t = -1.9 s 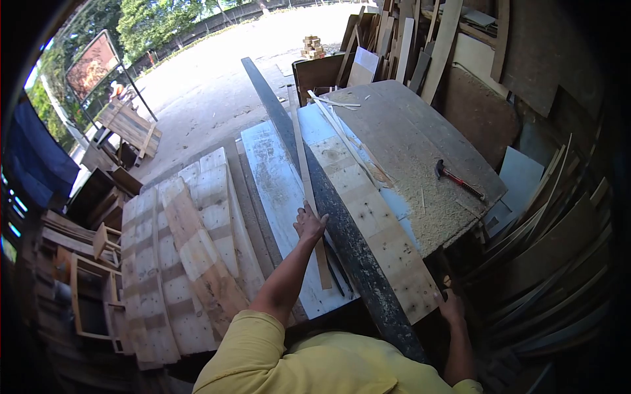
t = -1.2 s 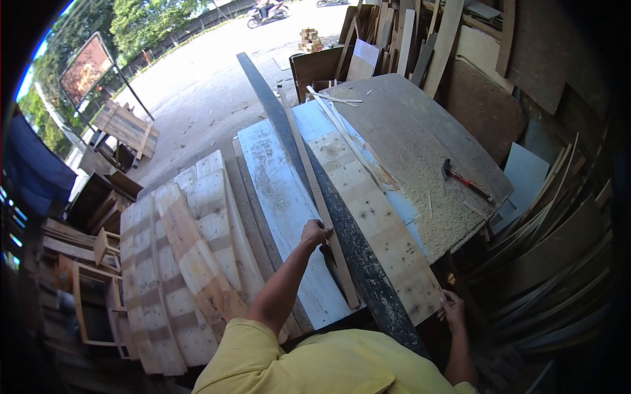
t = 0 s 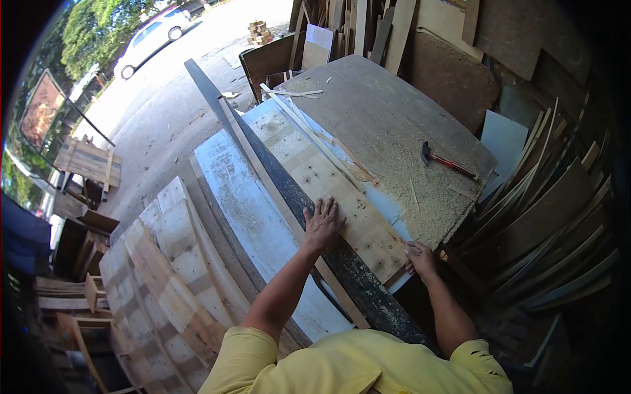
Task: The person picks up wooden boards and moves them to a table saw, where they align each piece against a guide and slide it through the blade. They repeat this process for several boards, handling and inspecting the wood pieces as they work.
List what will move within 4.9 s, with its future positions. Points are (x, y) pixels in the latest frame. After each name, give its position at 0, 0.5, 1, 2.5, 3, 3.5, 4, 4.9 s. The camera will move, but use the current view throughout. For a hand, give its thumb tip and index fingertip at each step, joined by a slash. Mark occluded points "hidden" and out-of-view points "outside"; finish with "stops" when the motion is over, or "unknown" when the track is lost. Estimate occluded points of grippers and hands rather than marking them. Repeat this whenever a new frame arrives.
wide pale plank with nail holes: (327, 187) (314, 171) (317, 167) (287, 138) (270, 125) (265, 120) (383, 192) (495, 226)
left hand: (343, 219)/(334, 202) (326, 193)/(315, 180) (329, 183)/(312, 169) (297, 147)/(281, 138) (297, 165)/(284, 158) (299, 163)/(285, 159) (374, 196)/(371, 172) (293, 210)/(283, 203)
right hand: (405, 251)/(406, 243) (384, 227)/(386, 221) (371, 244)/(374, 243) (319, 202)/(323, 204) (302, 171)/(302, 178) (313, 159)/(317, 160) (510, 259)/(521, 236) (522, 293)/(518, 301)

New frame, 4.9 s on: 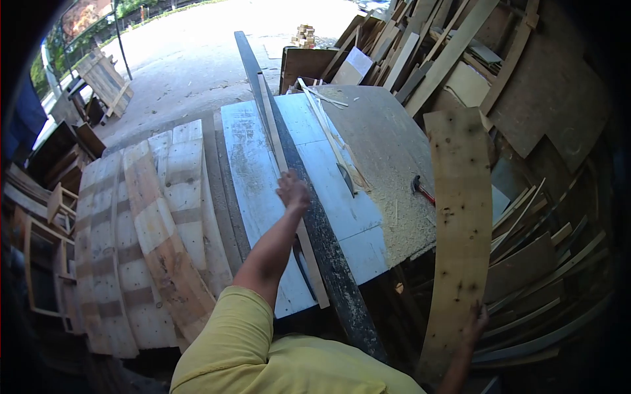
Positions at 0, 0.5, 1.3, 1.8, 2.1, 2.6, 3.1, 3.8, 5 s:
wide pale plank with nail holes: (461, 241) (429, 290) (387, 305) (380, 289) (376, 282) (371, 273) (366, 262) (375, 270) (361, 243)
long thin wood strip: (286, 179) (324, 210) hidden hidden hidden hidden hidden hidden hidden
left hand: (299, 182)/(292, 173) (337, 223)/(336, 230) (379, 308)/(369, 311) (352, 247)/(342, 227) stops
right hand: (477, 301)/(471, 311) (451, 323)/(451, 336) (411, 317)/(410, 323) (405, 307)/(406, 314) (402, 300)/(403, 307) (397, 289)/(398, 298) (391, 275)/(392, 286) (410, 331)/(412, 333) (401, 300)/(403, 308)

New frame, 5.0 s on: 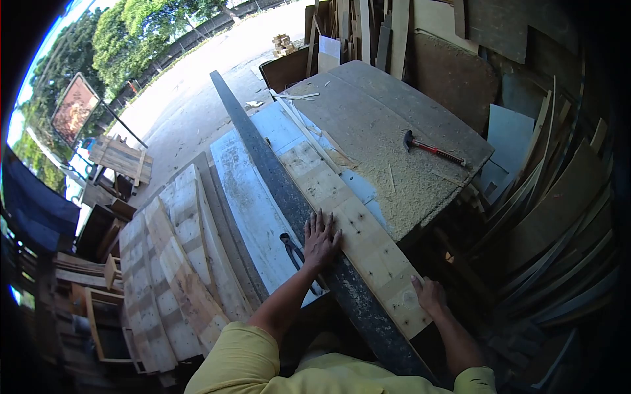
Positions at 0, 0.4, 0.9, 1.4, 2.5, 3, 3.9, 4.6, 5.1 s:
wide pale plank with nail holes: (351, 225) (345, 216) (336, 206) (339, 207) (326, 193) (320, 184) (301, 165) (290, 155) (290, 154)
right hand: (414, 278)/(423, 286) (405, 267)/(416, 276) (396, 253)/(407, 263) (396, 256)/(406, 250) (385, 249)/(390, 242) (377, 235)/(379, 230) (354, 206)/(356, 202) (341, 191)/(344, 185) (342, 227)/(347, 229)

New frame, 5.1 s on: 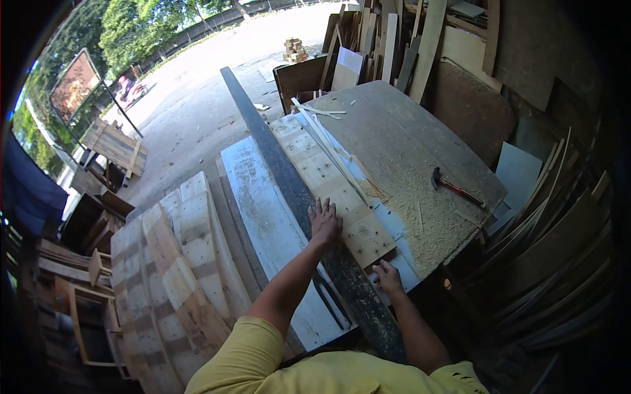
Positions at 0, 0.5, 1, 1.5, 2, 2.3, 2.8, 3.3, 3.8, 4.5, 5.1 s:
wide pale plank with nail holes: (325, 182) (325, 177) (321, 175) (319, 169) (314, 161) (312, 158) (309, 155) (308, 152) (303, 143) (315, 160) (347, 239)
long thin wood strip: hidden hidden hidden hidden hidden hidden hidden hidden (301, 192) (294, 199) (297, 227)
left hand: (340, 216)/(333, 202) (340, 203)/(334, 190) unknown
right hand: (375, 265)/(377, 265) (368, 263)/(373, 266) (360, 256)/(366, 258) (352, 247)/(359, 248) (345, 237)/(352, 239) (341, 231)/(348, 233) (336, 223)/(342, 226) (333, 211)/(334, 216) (327, 194)/(328, 198) (357, 219)/(362, 213) (393, 358)/(404, 343)

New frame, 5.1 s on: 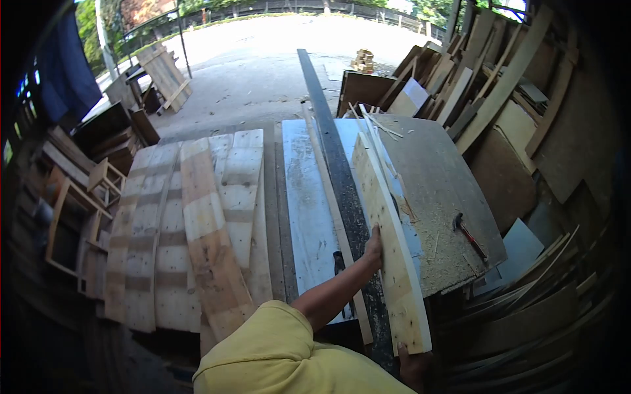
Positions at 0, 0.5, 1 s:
wide pale plank with nail holes: (389, 234) (345, 237) (249, 268)
left hand: (376, 223)/(390, 234) (326, 202)/(331, 211) (234, 256)/(223, 262)
right hand: (400, 345)/(412, 333) (400, 384)/(388, 345) (299, 327)/(310, 318)

